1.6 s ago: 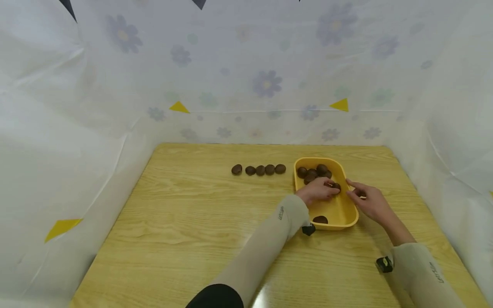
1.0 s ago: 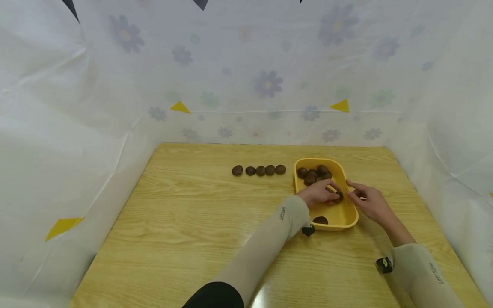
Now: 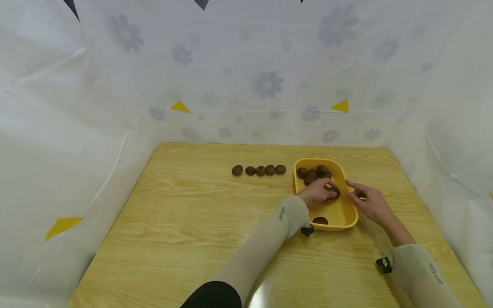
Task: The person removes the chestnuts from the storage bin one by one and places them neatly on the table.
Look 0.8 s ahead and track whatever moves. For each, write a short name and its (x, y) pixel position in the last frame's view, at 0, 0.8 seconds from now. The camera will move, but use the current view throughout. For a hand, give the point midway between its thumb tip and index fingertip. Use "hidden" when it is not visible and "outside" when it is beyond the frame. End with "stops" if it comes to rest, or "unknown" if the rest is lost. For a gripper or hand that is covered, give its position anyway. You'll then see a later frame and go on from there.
brown chestnut: (335, 192) (330, 179)
left hand: (339, 191) (334, 178)

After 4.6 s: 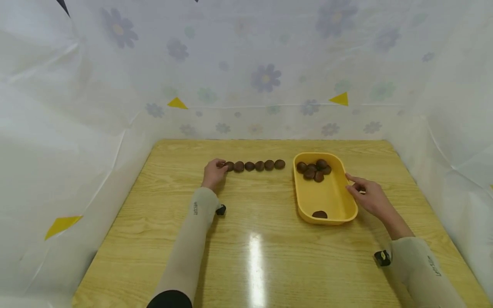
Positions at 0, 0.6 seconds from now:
left hand: (229, 164) (253, 152)

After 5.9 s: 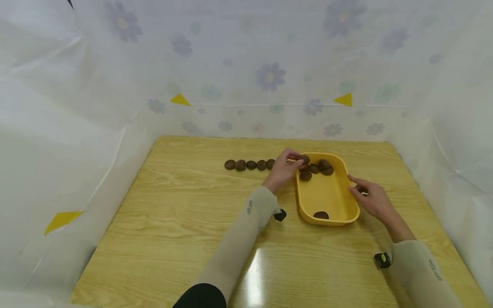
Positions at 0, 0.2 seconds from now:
brown chestnut: (304, 160) (294, 160)
left hand: (305, 158) (295, 159)

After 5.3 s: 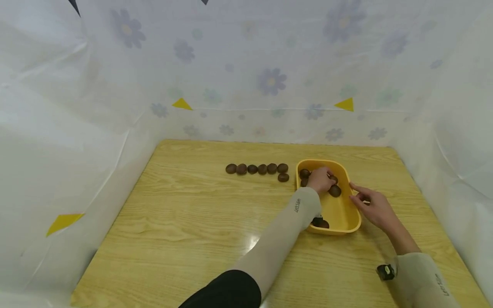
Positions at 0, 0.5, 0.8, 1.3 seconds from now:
brown chestnut: (333, 179) (334, 176) (333, 169) (331, 166)
left hand: (338, 179) (338, 176) (340, 173) (335, 166)

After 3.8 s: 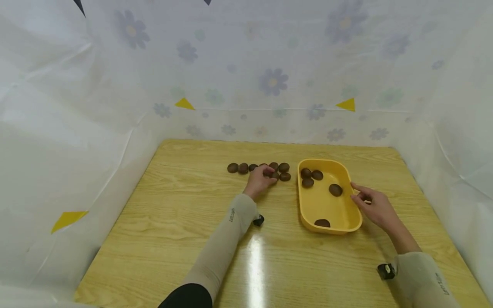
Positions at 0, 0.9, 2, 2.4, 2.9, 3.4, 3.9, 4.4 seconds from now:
brown chestnut: (336, 190) (336, 190) (335, 188) (335, 189) (335, 186) (334, 181) (321, 181) (299, 176)
left hand: (278, 176) (303, 171) (337, 182) (339, 188) (339, 185) (338, 180) (325, 180) (305, 177)

